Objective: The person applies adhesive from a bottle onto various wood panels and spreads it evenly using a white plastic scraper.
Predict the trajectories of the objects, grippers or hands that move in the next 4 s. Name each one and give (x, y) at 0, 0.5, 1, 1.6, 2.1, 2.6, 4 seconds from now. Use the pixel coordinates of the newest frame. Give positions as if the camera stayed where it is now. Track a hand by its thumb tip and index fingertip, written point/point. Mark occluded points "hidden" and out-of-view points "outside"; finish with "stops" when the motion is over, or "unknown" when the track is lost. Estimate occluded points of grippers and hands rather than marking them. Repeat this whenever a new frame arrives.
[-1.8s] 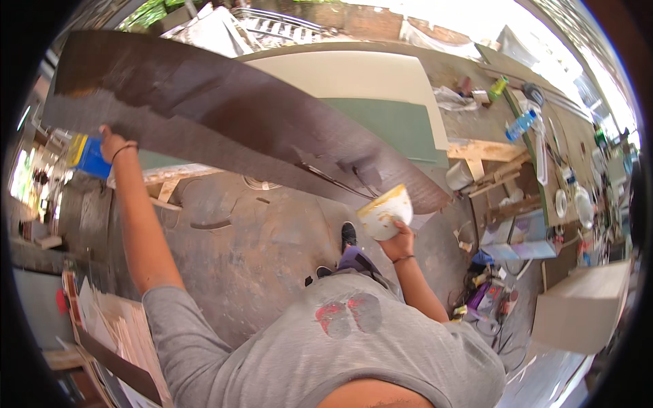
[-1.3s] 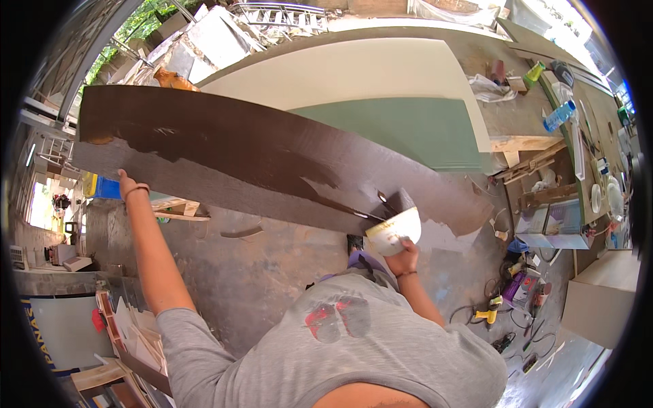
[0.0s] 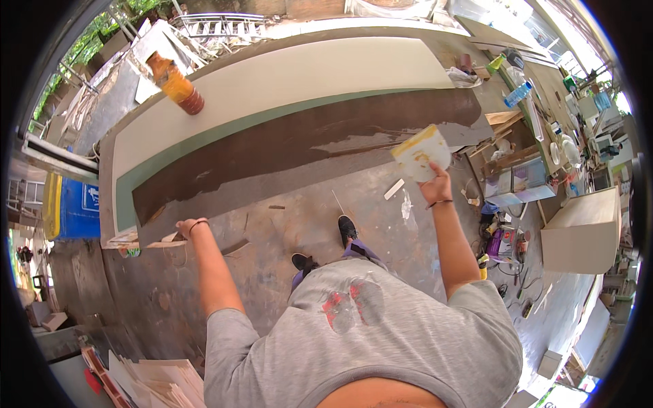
long dark brown laminate sheet: (304, 150) (260, 157) (277, 162) (227, 170) (193, 179) (197, 166) (160, 174)
white plastic scraper: (421, 154) (438, 128) (392, 126) (260, 147) (155, 178) (120, 196) (114, 208)
left hand: (176, 223)/(185, 225) (188, 201)/(193, 202) (177, 217)/(179, 219) (151, 229)/(153, 231) (157, 225)/(160, 229) (148, 231)/(150, 232) (146, 226)/(150, 217)
right hand: (431, 163)/(426, 152) (441, 130)/(437, 120) (389, 125)/(391, 117) (254, 152)/(262, 143) (155, 191)/(161, 183) (129, 206)/(127, 200) (115, 208)/(116, 202)

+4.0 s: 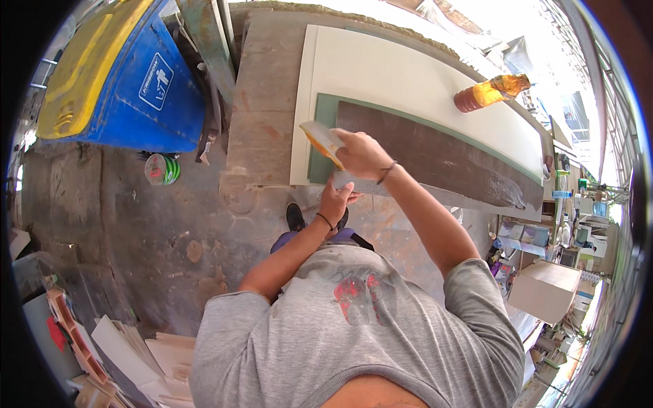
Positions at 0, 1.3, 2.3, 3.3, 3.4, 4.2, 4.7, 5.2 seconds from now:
long dark brown laminate sheet: (454, 161) (436, 164) (443, 165) (430, 169) (432, 170) (440, 176) (446, 177) (445, 172)
white plastic scraper: (324, 141) (316, 170) (370, 157) (412, 178) (416, 187) (456, 191) (461, 208) (465, 226)
left hand: (351, 185)/(340, 170) (306, 193)/(320, 187) (302, 185)/(303, 188) (289, 185)/(291, 189) (288, 185)/(290, 188) (269, 183)/(273, 186) (262, 181)/(266, 183) (260, 215)/(272, 212)
right hand: (344, 148)/(334, 135) (339, 189)/(324, 172) (387, 182)/(372, 165) (425, 201)/(412, 187) (424, 203)/(416, 193) (464, 204)/(456, 193) (472, 219)/(463, 209) (481, 227)/(471, 218)

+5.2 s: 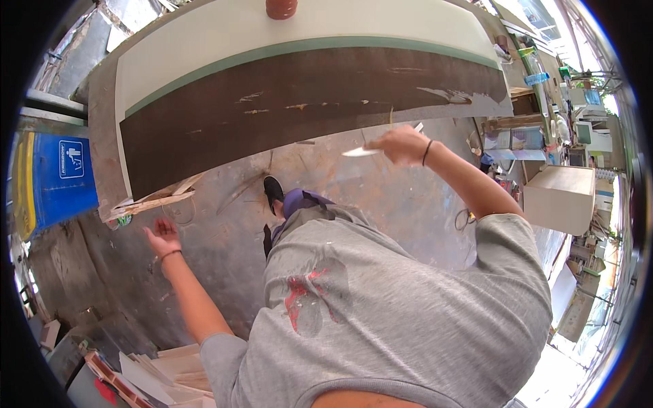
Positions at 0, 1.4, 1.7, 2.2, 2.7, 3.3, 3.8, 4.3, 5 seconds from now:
white plastic scraper: (361, 151) (360, 103) (169, 136) (195, 136) (353, 96) (414, 88) (418, 103) (433, 113) (458, 93)
left hand: (144, 228)/(157, 221) (287, 152)/(289, 146) (295, 149)/(286, 147) (292, 152)/(280, 149) (316, 157)/(306, 142) (369, 140)/(348, 134) (368, 139)/(345, 133) (370, 136)/(349, 129) (406, 132)/(399, 121)
right hand: (390, 144)/(366, 137) (398, 104)/(367, 99) (187, 108)/(168, 128) (210, 109)/(200, 130) (376, 88)/(358, 101) (433, 99)/(426, 96) (445, 114)/(429, 107) (456, 121)/(442, 114) (474, 103)/(466, 98)

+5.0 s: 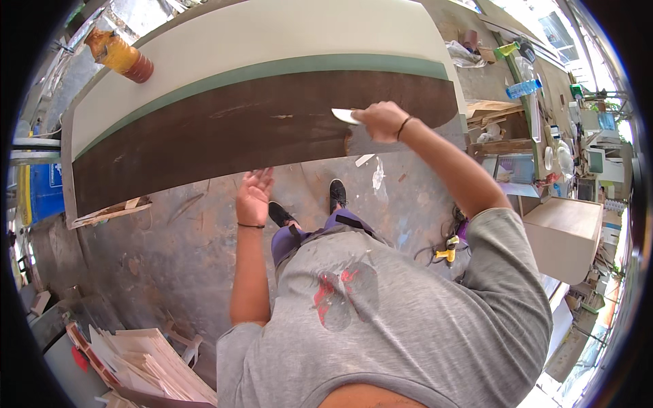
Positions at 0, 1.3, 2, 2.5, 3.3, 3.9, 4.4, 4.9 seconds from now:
long dark brown laminate sheet: (260, 122) (260, 122) (260, 122) (260, 122) (263, 127) (256, 119) (254, 112) (248, 104)
white plastic scraper: (347, 115) (402, 113) (255, 117) (340, 114) (441, 114) (469, 124) (440, 134) (427, 139)
left hand: (255, 177)/(258, 162) (330, 155)/(335, 148) (355, 168)/(357, 150) (383, 175)/(379, 160) (441, 145)/(442, 142) (440, 143)/(442, 140) (449, 140)/(442, 135) (450, 134)/(450, 140)
right hand: (373, 127)/(364, 121) (426, 126)/(408, 112) (277, 110)/(256, 119) (362, 108)/(347, 118) (453, 115)/(447, 119) (484, 120)/(473, 124) (449, 147)/(439, 139) (443, 144)/(434, 139)

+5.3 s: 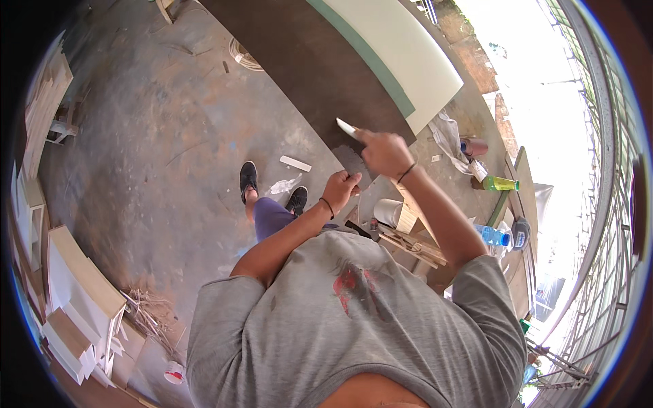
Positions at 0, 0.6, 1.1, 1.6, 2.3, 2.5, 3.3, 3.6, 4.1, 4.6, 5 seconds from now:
long dark brown laminate sheet: (281, 31) (276, 34) (280, 43) (287, 48) (244, 28) stops
white plastic scraper: (349, 130) (363, 172) (360, 143) (355, 185) (399, 139) (379, 102) hidden hidden hidden outside outside
left hand: (359, 174)/(359, 181) (348, 176)/(356, 176) (330, 155)/(349, 156) (334, 156)/(348, 157) (278, 161)/(289, 163) (222, 196)/(226, 196) (174, 205)/(178, 205) (146, 171)/(150, 174) (140, 152)/(141, 156) (137, 149)/(137, 152) (136, 152)/(135, 153)
right hand: (368, 150)/(360, 133) (380, 193)/(367, 178) (380, 161)/(365, 145) (376, 202)/(356, 187) (412, 166)/(408, 147) (397, 131)/(395, 107) unknown

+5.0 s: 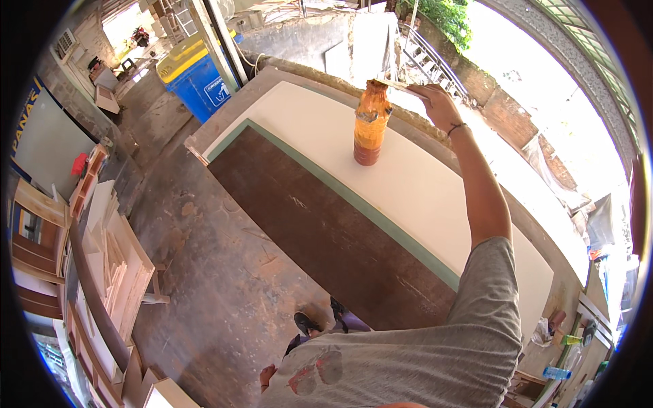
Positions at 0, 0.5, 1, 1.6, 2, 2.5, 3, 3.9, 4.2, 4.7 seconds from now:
long dark brown laminate sheet: (326, 226) (326, 226) (345, 252) (353, 245) (352, 247) (285, 268) (201, 305) (151, 366) (135, 342) (103, 296)
white plastic scraper: (398, 87) (449, 103) (497, 277) (414, 343) (435, 348) (456, 363) (458, 381) (146, 281) (138, 255) (116, 211)
left hand: (277, 366)/(274, 364) (271, 314)/(277, 316) (303, 245)/(309, 252) (328, 227)/(341, 229) (312, 236)/(333, 234) (204, 258)/(229, 245) (183, 323)/(191, 311) outside/(216, 404) outside/(210, 402) (188, 396)/(179, 382)
right hand: (422, 95)/(410, 87) (475, 115)/(465, 104) (500, 296)/(498, 279) (419, 355)/(412, 341) (434, 363)/(436, 346) (450, 379)/(458, 358) (439, 405)/(466, 361) (152, 289)/(144, 270) (140, 251)/(135, 243) (118, 201)/(116, 206)

